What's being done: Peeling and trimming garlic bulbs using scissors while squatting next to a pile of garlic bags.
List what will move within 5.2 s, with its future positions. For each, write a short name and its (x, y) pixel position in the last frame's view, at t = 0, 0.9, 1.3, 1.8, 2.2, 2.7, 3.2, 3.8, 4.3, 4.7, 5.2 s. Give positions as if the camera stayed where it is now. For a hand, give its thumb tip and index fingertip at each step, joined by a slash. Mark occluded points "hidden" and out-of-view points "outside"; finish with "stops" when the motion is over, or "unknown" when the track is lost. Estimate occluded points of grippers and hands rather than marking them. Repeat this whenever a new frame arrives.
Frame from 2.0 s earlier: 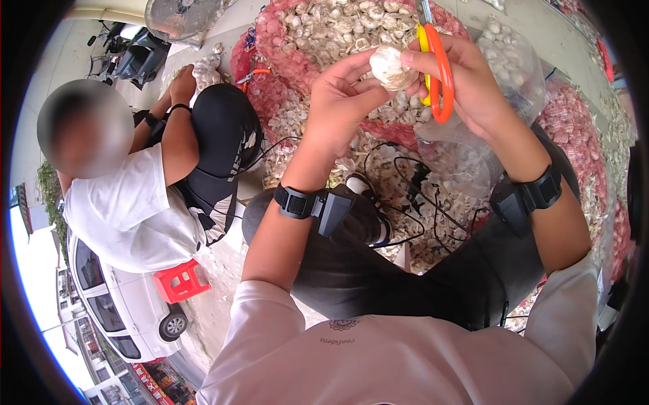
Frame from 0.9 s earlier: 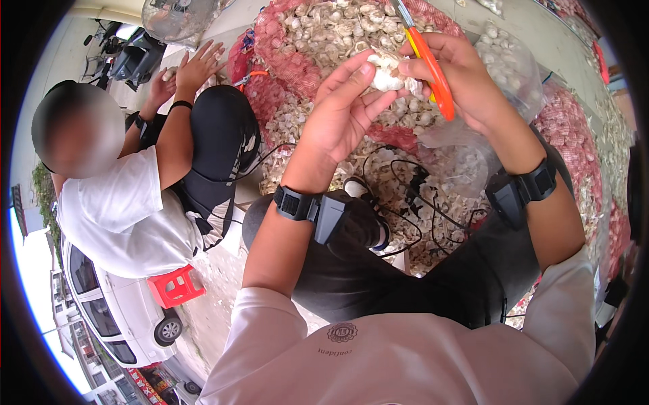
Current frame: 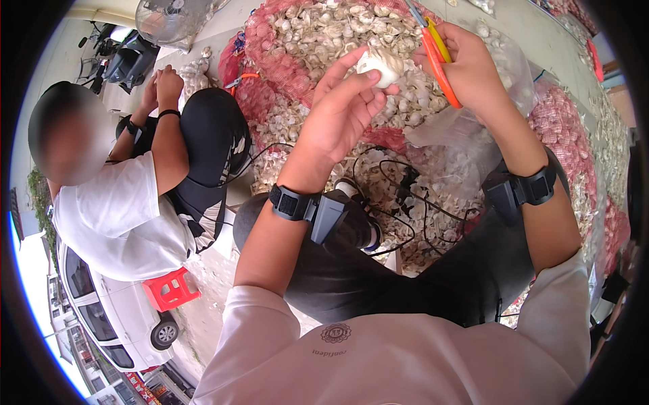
scissors with orange and yellow handles: (433, 43) (399, 47) (418, 56) (453, 72) (490, 71) (501, 50) (444, 35) (400, 16) (364, 32) (373, 45) (410, 40)
white garlic bulb: (379, 67) (361, 68) (369, 72) (390, 79) (410, 61) (427, 55) (400, 38) (332, 33) (320, 61) (340, 70) (358, 68)
left hand: (370, 74)/(372, 53) (376, 80)/(358, 53) (386, 88)/(363, 60) (399, 87)/(385, 66) (398, 59)/(404, 51) (419, 57)/(416, 42) (388, 41)/(387, 27) (314, 36)/(328, 29) (337, 69)/(316, 45) (358, 89)/(337, 56) (370, 89)/(354, 47)
right hand: (415, 61)/(419, 50) (374, 65)/(378, 54) (395, 72)/(398, 56) (426, 88)/(432, 75) (469, 87)/(469, 75) (476, 50)/(482, 48) (418, 57)/(425, 45) (379, 25)/(395, 24) (338, 28)/(345, 43) (349, 61)/(359, 55) (386, 57)/(405, 53)

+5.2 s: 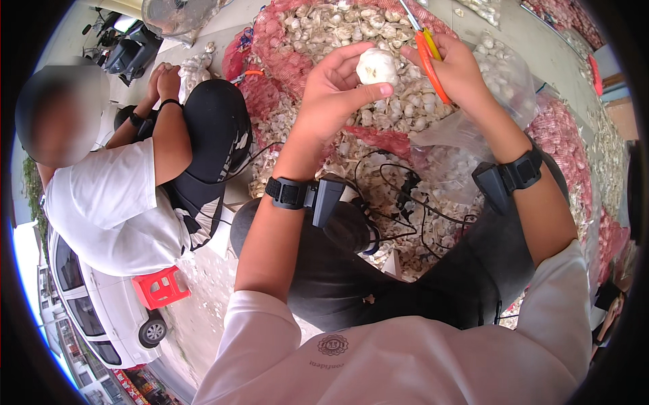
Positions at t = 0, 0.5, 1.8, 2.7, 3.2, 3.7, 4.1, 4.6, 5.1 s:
scissors with orange and yellow handles: (425, 46) (418, 59) (430, 68) (439, 70) (423, 68) (408, 87) (422, 93) (441, 105) (422, 86)
white garlic bulb: (376, 68) (380, 90) (399, 98) (403, 96) (371, 71) (341, 62) (346, 67) (370, 68) (384, 90)
left hand: (388, 90)/(373, 47) (390, 114)/(377, 74) (404, 123)/(397, 75) (400, 112)/(400, 78) (353, 74)/(374, 69) (317, 61)/(351, 59) (321, 65)/(353, 64) (361, 76)/(369, 67) (378, 93)/(386, 74)
right hand: (401, 60)/(418, 58) (397, 74)/(400, 70) (422, 84)/(425, 75) (422, 85)/(431, 85) (396, 79)/(412, 72) (389, 121)/(416, 76) (406, 116)/(436, 100) (428, 131)/(450, 97) (401, 105)/(423, 85)

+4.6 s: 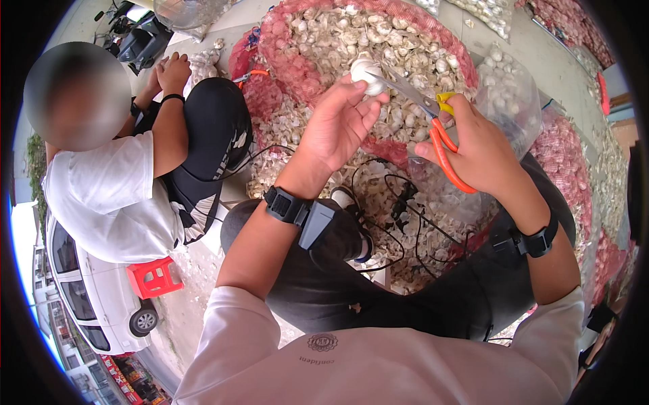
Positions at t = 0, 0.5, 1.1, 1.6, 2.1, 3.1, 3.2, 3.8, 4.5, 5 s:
scissors with orange and yellow handles: (439, 118) (420, 98) (402, 100) (411, 107) (436, 131) (406, 101) (404, 101) (398, 118) (408, 87) (377, 136)
white garlic bulb: (368, 76) (381, 100) (336, 97) (345, 84) (380, 95) (347, 79) (344, 79) (346, 89) hidden hidden
left hand: (357, 84)/(367, 75) (374, 103)/(384, 83) (341, 88)/(347, 91) (349, 90)/(351, 80) (383, 109)/(375, 91) (350, 85)/(352, 75) (347, 84)/(350, 74) (362, 102)/(338, 80) (445, 163)/(446, 159) (367, 122)/(362, 115)
right hand: (423, 144)/(449, 110) (396, 116)/(421, 96) (376, 123)/(422, 104) (386, 135)/(427, 106) (418, 154)/(451, 141) (385, 120)/(425, 116) (384, 119)/(424, 114) (376, 139)/(423, 128) (407, 101)/(436, 115) (373, 145)/(401, 144)

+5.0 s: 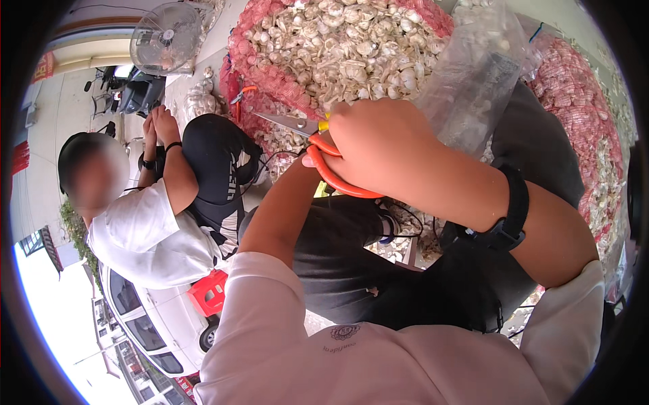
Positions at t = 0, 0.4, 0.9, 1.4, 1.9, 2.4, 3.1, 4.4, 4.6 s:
scissors with orange and yellow handles: (318, 136) (301, 176) (311, 165) (307, 173) (308, 169) (350, 159) (339, 94) (362, 36) (365, 39)
white garlic bulb: hidden hidden hidden hidden hidden hidden (297, 57) (319, 66) (317, 67)
left hand: (349, 108)/(345, 101) (339, 85)/(328, 79) (352, 86)/(340, 76) (346, 114)/(332, 98) (341, 114)/(320, 112) (360, 63)/(349, 50) (307, 47)/(300, 54) (326, 82)/(313, 51) (321, 80)/(310, 51)
right hand: (313, 148)/(350, 134) (294, 198)/(344, 182) (315, 194)/(364, 174) (308, 205)/(360, 184) (315, 193)/(363, 177) (350, 190)/(393, 169) (335, 106)/(375, 109) (332, 46)/(333, 52) (331, 44)/(334, 52)

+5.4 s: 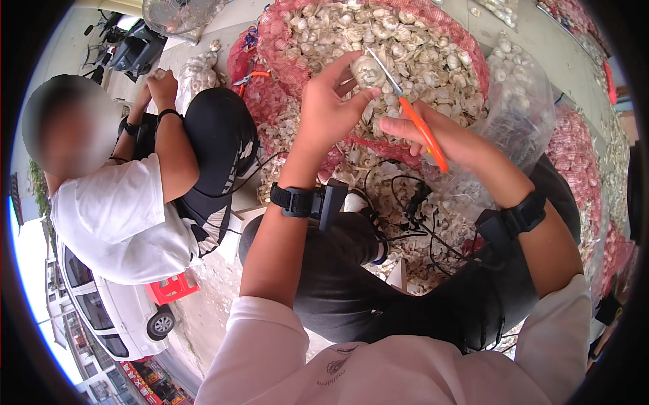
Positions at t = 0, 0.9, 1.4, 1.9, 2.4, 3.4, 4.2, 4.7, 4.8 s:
scissors with orange and yellow handles: (407, 107) (401, 82) (404, 64) (431, 66) (456, 65) (444, 61) (441, 67) (420, 83) (421, 83)
white garlic bulb: (368, 71) (356, 68) (372, 77) (393, 84) (420, 81) (390, 83) (399, 103) stops
left hand: (375, 91)/(362, 55) (339, 64)/(355, 63) (364, 82)/(359, 60) (399, 100)/(384, 64) (382, 86)/(376, 67) (383, 92)/(381, 67) (396, 115)/(395, 82) (405, 123)/(394, 83) (405, 122)/(391, 86)
right hand: (377, 127)/(394, 132) (377, 95)/(409, 113) (380, 79)/(389, 74) (405, 83)/(411, 80) (436, 71)/(422, 75) (413, 72)/(416, 75) (410, 83)/(418, 78) (396, 100)/(410, 93) (395, 101)/(409, 91)

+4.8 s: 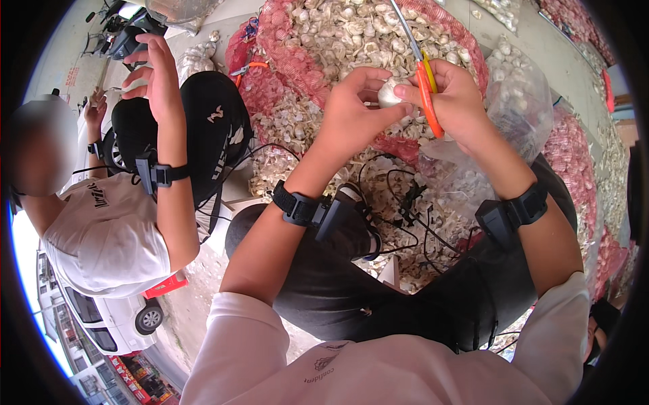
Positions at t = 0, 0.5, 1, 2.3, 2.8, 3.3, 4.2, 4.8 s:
scissors with orange and yellow handles: (423, 73) (424, 69) (437, 64) (434, 58) (432, 72) (448, 53) (443, 76) (452, 73)
white garlic bulb: (396, 94) (398, 94) (382, 75) (380, 79) (386, 105) (408, 80) (405, 99) (413, 94)
left hand: (405, 111)/(392, 75) (396, 103)/(394, 80) (378, 74)/(375, 61) (373, 73)/(369, 64) (308, 68)/(309, 52) unknown
right hand: (396, 89)/(410, 81) (399, 77)/(408, 75) (404, 80)/(412, 71) (398, 74)/(411, 70) (421, 91)/(430, 95) (414, 70)/(420, 74) (422, 85)/(417, 85) (423, 83)/(426, 82)

